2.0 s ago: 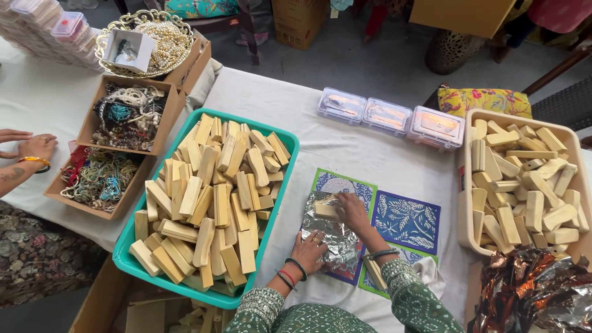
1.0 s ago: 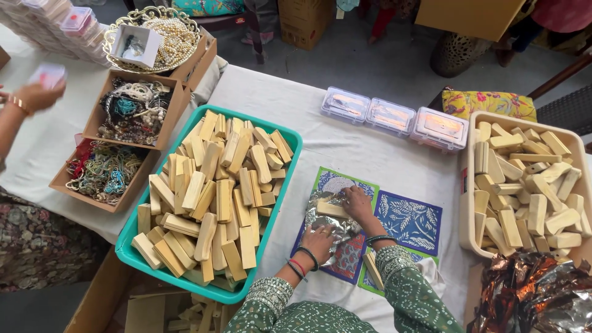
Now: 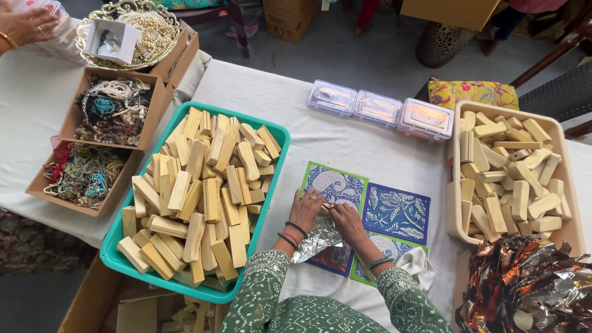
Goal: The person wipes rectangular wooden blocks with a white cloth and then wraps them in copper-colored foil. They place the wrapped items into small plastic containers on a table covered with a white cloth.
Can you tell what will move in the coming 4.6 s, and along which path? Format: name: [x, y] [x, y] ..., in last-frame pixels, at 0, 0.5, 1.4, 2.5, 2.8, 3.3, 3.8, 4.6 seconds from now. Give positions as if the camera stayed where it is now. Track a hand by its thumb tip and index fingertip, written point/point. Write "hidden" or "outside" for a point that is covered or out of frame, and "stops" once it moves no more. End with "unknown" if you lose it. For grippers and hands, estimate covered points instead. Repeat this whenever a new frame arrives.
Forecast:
copper and silver foil sheet: [319, 233] [326, 224] [321, 235] [319, 231] [321, 231] [325, 223] [321, 222] [318, 220]
left hand: [312, 207]/[324, 191] [306, 224]/[315, 208] [326, 255]/[329, 234] [323, 244]/[325, 222] [321, 233]/[323, 217] [319, 236]/[321, 213] [318, 240]/[319, 220] [302, 204]/[300, 203]
right hand: [334, 217]/[330, 210] [340, 206]/[340, 202] [328, 216]/[329, 207] [330, 218]/[328, 212] [328, 222]/[326, 215] [344, 206]/[346, 204] [334, 218]/[334, 209] [336, 217]/[338, 208]

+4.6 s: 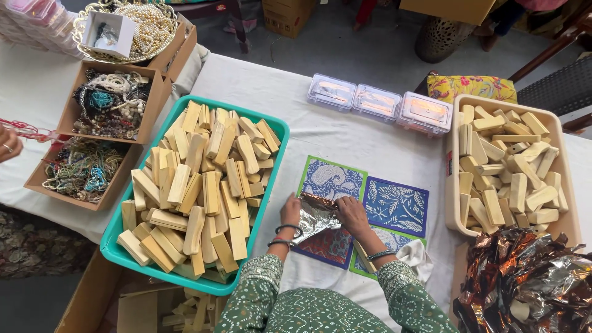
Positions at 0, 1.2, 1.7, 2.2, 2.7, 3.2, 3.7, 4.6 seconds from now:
copper and silver foil sheet: [317, 216] [334, 213] [326, 215] [316, 214] [312, 223] [311, 224] [312, 226] [306, 224]
left hand: [301, 200]/[299, 199] [326, 204]/[324, 199] [321, 200]/[324, 194] [326, 234]/[324, 217] [323, 267]/[332, 249] [321, 269]/[332, 250] [320, 268]/[331, 251] [319, 273]/[329, 250]
right hand: [335, 212]/[337, 203] [354, 212]/[351, 197] [332, 204]/[334, 202] [329, 210]/[333, 205] [326, 217]/[327, 203] [324, 220]/[327, 207] [322, 222]/[323, 209] [319, 232]/[316, 217]

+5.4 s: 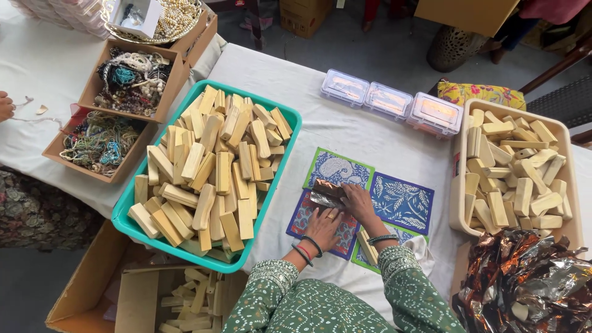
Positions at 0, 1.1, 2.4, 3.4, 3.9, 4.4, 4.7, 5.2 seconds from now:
copper and silver foil sheet: [327, 195] [329, 204] [333, 211] [306, 207] [306, 205] [306, 206] [308, 207] [310, 210]
left hand: [340, 239]/[341, 212] [317, 218]/[324, 204] [325, 224]/[329, 202] [300, 214]/[294, 195] [299, 225]/[307, 208] [300, 226]/[308, 209] [300, 227]/[307, 209] [309, 226]/[310, 208]
right hand: [341, 198]/[342, 183] [345, 223]/[340, 213] [345, 223]/[344, 211] [316, 218]/[316, 208] [318, 214]/[322, 206] [325, 227]/[327, 210] [327, 237]/[327, 217] [374, 254]/[380, 243]

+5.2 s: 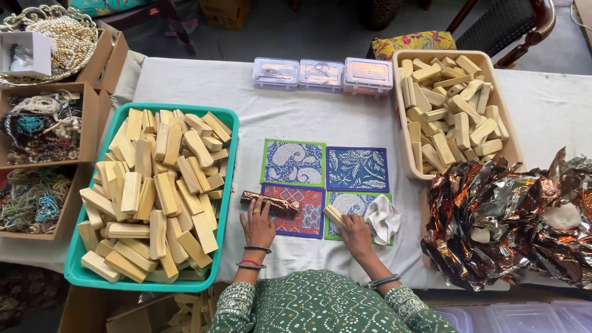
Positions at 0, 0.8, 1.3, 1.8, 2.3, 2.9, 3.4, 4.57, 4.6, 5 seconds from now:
copper and silver foil sheet: hidden hidden [513, 203] [529, 207] [403, 179] [332, 187] [307, 199] [322, 186] stops
left hand: [271, 220]/[268, 202] [290, 209]/[281, 197] [302, 208]/[298, 197] [309, 207]/[305, 196] [340, 210]/[342, 202] [342, 220]/[338, 203] [292, 196]/[308, 195] [299, 179]/[292, 172] [301, 179]/[294, 171] [326, 193]/[326, 175]
right hand: [339, 227]/[342, 215] [468, 219]/[472, 214] [504, 221]/[508, 216] [548, 215]/[548, 216] [435, 193]/[436, 189] [365, 202]/[364, 197] [323, 239]/[323, 234] [345, 182]/[347, 187] [345, 181]/[347, 186] [338, 189]/[344, 185]

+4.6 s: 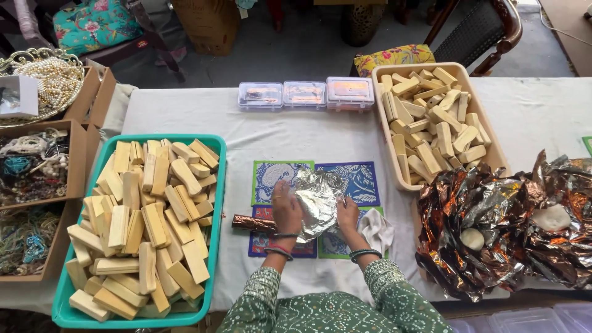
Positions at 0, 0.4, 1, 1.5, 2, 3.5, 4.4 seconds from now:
pale wooden block: hidden hidden hidden [310, 193] [313, 179] [310, 189] hidden
left hand: [294, 197]/[287, 190] [321, 209]/[320, 191] [327, 210]/[320, 190] [327, 214]/[320, 195] [333, 221]/[324, 197] [324, 216]/[319, 198] [303, 189]/[306, 188]
right hand: [339, 196]/[342, 201] [332, 205]/[339, 200] [349, 246]/[350, 234] [317, 199]/[320, 189] [321, 185]/[319, 178] [324, 186]/[321, 182] [334, 188]/[331, 172]

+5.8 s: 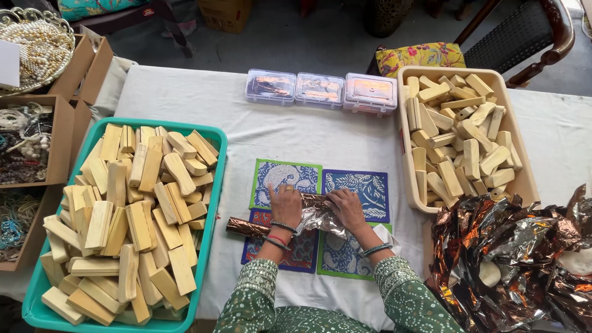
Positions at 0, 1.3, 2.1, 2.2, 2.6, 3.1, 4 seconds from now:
left hand: [297, 198]/[296, 198] [297, 195]/[298, 188] [305, 194]/[309, 190] [305, 194]/[310, 189] [311, 192]/[316, 186] [312, 207]/[316, 197] [314, 211]/[309, 203]
right hand: [326, 203]/[327, 195] [326, 207]/[328, 195] [328, 210]/[332, 197] [331, 209]/[334, 196] [334, 195]/[338, 180] [328, 197]/[327, 189] [326, 204]/[326, 192]

